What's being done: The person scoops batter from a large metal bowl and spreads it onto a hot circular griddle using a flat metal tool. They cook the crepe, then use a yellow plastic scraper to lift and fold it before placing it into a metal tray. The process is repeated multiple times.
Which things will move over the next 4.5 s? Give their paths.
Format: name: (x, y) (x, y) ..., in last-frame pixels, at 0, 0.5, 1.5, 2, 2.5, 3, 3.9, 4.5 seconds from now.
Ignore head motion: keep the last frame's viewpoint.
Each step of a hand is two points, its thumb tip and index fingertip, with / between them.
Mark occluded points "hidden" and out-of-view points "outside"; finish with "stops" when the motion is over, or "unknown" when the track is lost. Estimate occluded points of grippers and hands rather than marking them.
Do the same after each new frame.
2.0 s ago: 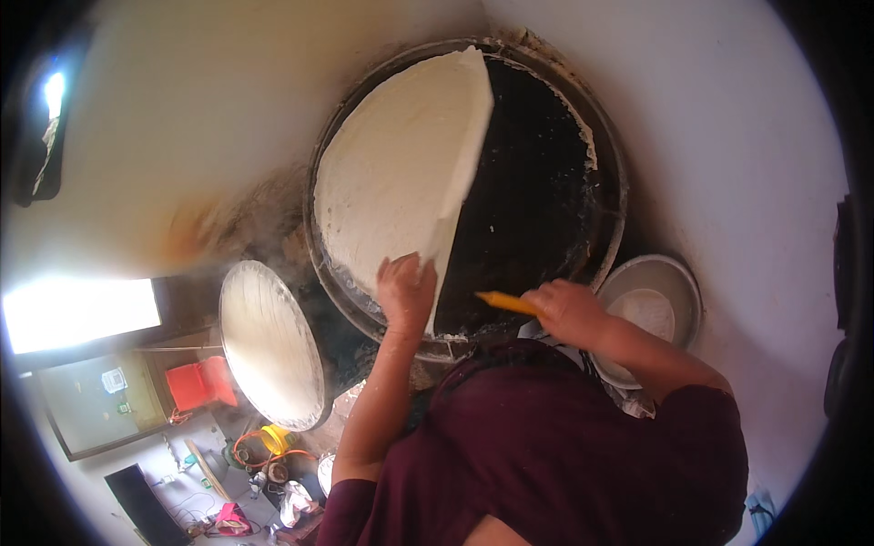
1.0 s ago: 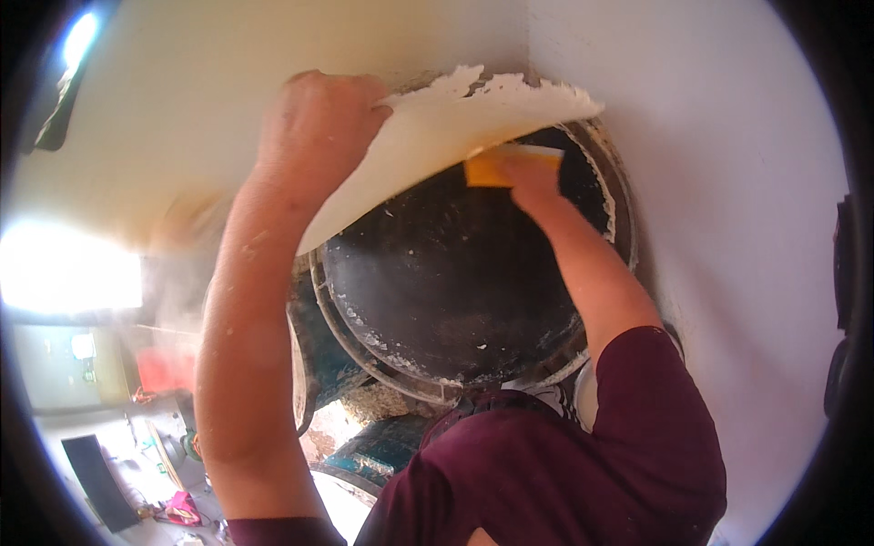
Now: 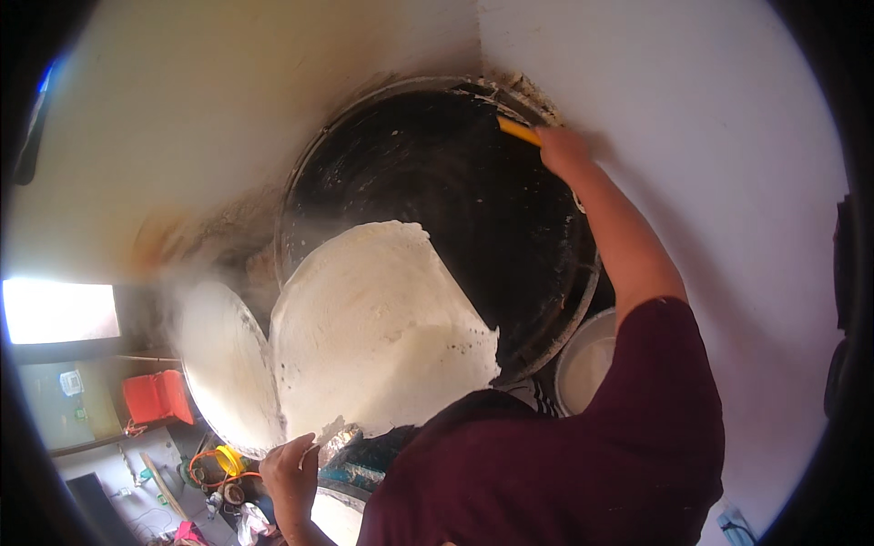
large browned crepe: (376, 328) (384, 329) (380, 332) (334, 526) (384, 534) outside outside outside
yellow plastic scraper: (520, 132) (590, 255) (408, 104) (309, 276) (385, 202) (504, 418) (524, 453) (516, 498)
left hand: (314, 451)/(311, 443) (320, 435)/(314, 429) (318, 489)/(302, 479) outside outside outside unknown
right hand: (549, 144)/(542, 137) (596, 280)/(601, 263) (434, 111)/(431, 107) (315, 288)/(315, 284) (403, 202)/(401, 195) (501, 419)/(496, 410) (538, 447)/(530, 440) (529, 495)/(520, 487)

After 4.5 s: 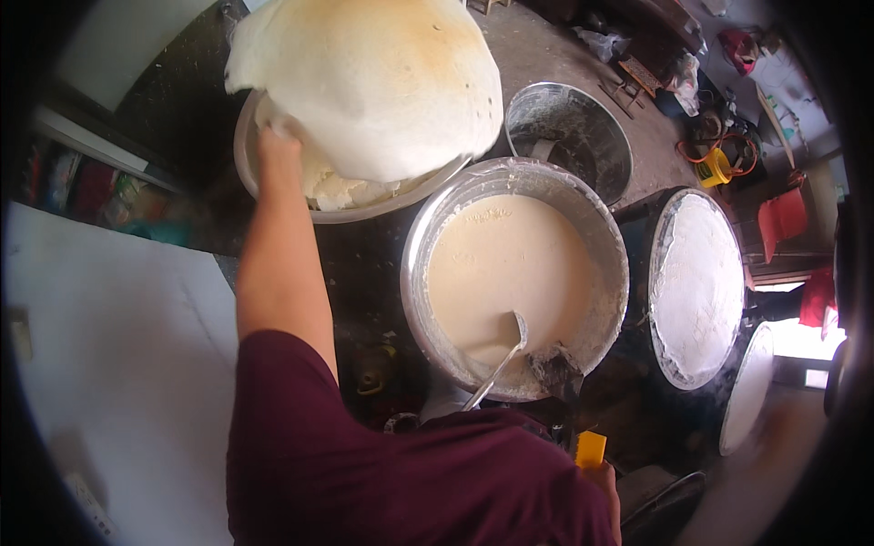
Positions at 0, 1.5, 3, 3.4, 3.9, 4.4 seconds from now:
large browned crepe: (371, 82) (380, 123) stops
yellow plastic scraper: (590, 450) (567, 390) hidden hidden (526, 378) (526, 378)
long metal ladle: (503, 362) (469, 338) (467, 334) (459, 329) (500, 291) (500, 297)
flat metal spreader: (557, 374) (557, 374) (602, 355) (630, 377) (600, 377) (605, 368)
left hand: (271, 96)/(274, 92) (456, 389)/(453, 366) (444, 380)/(446, 363) (442, 375)/(444, 359) (502, 347)/(501, 330) (503, 344)/(501, 331)
right hand: (585, 469)/(591, 466) (554, 400)/(554, 396) (604, 422)/(605, 420) (661, 423)/(661, 401) (600, 430)/(602, 435) (611, 413)/(599, 428)

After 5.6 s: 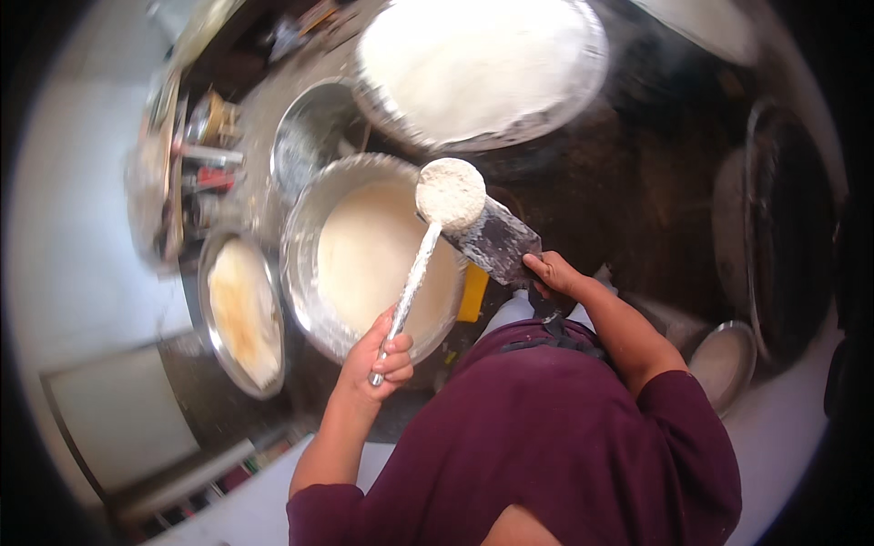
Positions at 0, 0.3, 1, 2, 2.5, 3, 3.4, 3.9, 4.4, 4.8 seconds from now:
long metal ladle: (427, 246) (683, 201) (797, 242) (733, 98) (341, 245) hidden hidden hidden hidden hidden
flat metal spreader: (497, 243) (678, 233) (796, 299) (771, 277) (775, 270) (794, 332) (790, 305) (777, 231) (797, 266) (803, 335)
left hand: (388, 317)/(399, 304) (624, 247)/(643, 237) (769, 251)/(779, 237) (689, 101)/(692, 110) (372, 239)/(378, 249) (415, 228)/(416, 235) (420, 228)/(418, 233) (429, 226)/(423, 228) (445, 208)/(423, 205) (649, 116)/(634, 102)
right hand: (525, 257)/(533, 281) (689, 263)/(670, 288) (776, 337)/(771, 337) (746, 326)/(757, 326) (755, 306)/(758, 305) (773, 344)/(765, 344) (767, 334)/(778, 337) (763, 286)/(776, 279) (781, 296)/(776, 296) (784, 351)/(790, 357)

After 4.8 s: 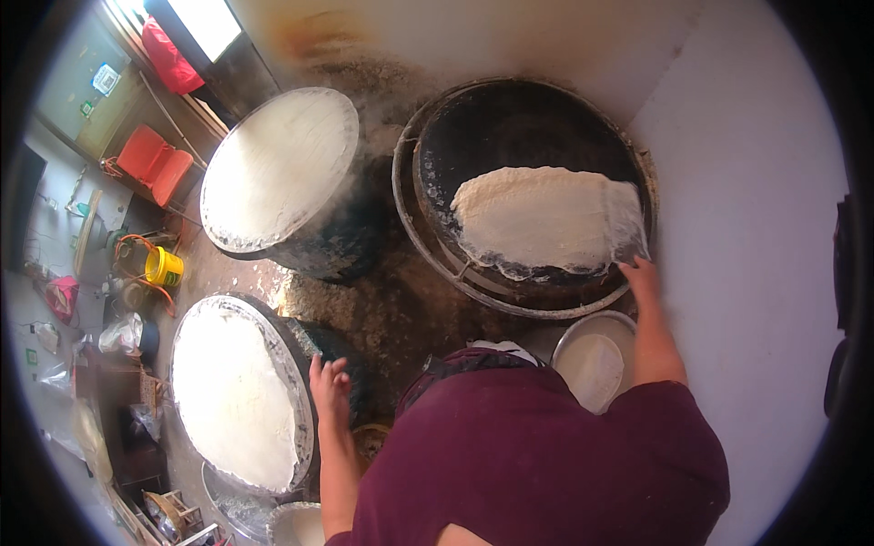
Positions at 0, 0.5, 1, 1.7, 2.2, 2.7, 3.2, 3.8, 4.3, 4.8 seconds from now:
flat metal spreader: (624, 222) (531, 204) (484, 223) (471, 212) (558, 176) (636, 203) (563, 152) (509, 144) (488, 154) (606, 151)
left hand: (328, 364)/(317, 353) (381, 336)/(386, 336) (380, 334)/(389, 334) (374, 330)/(379, 329) (380, 348)/(383, 346) (382, 353)/(384, 348) (382, 339)/(382, 333) (381, 341)/(379, 335) (382, 350)/(381, 345) (385, 355)/(383, 350)
right hand: (624, 261)/(636, 250) (560, 257)/(566, 232) (523, 264)/(520, 240) (520, 250)/(521, 227) (576, 222)/(574, 220) (634, 228)/(637, 230) (582, 200)/(586, 181) (548, 188)/(547, 169) (527, 186)/(525, 176) (615, 182)/(611, 188)

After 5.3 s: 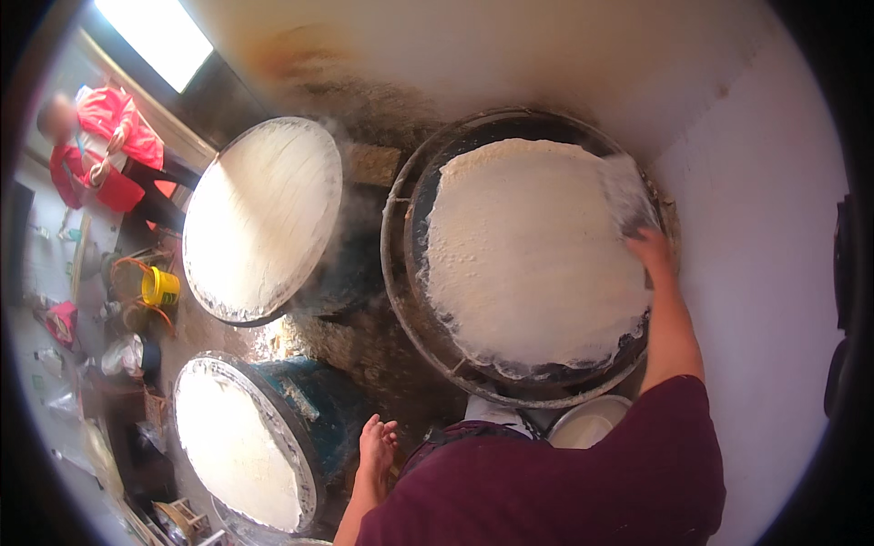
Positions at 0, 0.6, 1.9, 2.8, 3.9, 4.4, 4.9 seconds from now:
yellow plastic scraper: hidden hidden hidden outside hidden (405, 508) (318, 383)
flat metal spreader: (627, 195) (570, 163) (532, 127) outside outside stops
left hand: (380, 424)/(375, 413) (379, 417)/(374, 408) (380, 434)/(375, 425) (399, 533)/(395, 523) (438, 513)/(438, 510) (407, 517)/(409, 513) (390, 510)/(392, 506)
right hand: (631, 239)/(642, 226) (591, 213)/(597, 196) (560, 167)/(562, 149) (333, 535)/(313, 525) (397, 542)/(406, 534) (399, 509)/(392, 505) (310, 384)/(312, 378)

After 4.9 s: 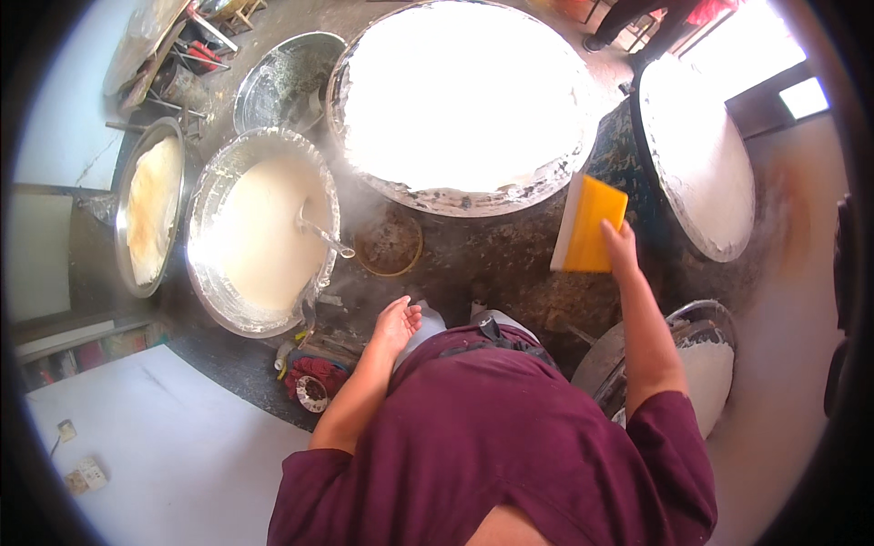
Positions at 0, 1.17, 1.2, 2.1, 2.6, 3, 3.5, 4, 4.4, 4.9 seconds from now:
yellow plastic scraper: (589, 225) (607, 160) (611, 150) (347, 44) (422, 239) (560, 252) (501, 201) (542, 211) (543, 267) (529, 300)
large pale crepe: (464, 98) (464, 98) (464, 98) (464, 98) (464, 98) (464, 98) (465, 84) (469, 47) (468, 97) (492, 144)
left hand: (405, 298)/(409, 298) (375, 288)/(378, 289) (377, 289)/(381, 290) (429, 334)/(428, 334) (412, 322)/(414, 315) (408, 318)/(411, 308) (465, 177)/(466, 151) (459, 75)/(458, 81) (490, 171)/(485, 172) (489, 107)/(482, 107)
right hand: (600, 223)/(598, 221) (612, 153)/(613, 157) (614, 141)/(615, 145) (356, 36)/(358, 33) (401, 227)/(402, 227) (562, 242)/(562, 237) (519, 177)/(516, 178) (561, 205)/(554, 206) (562, 269)/(556, 266) (550, 307)/(546, 304)

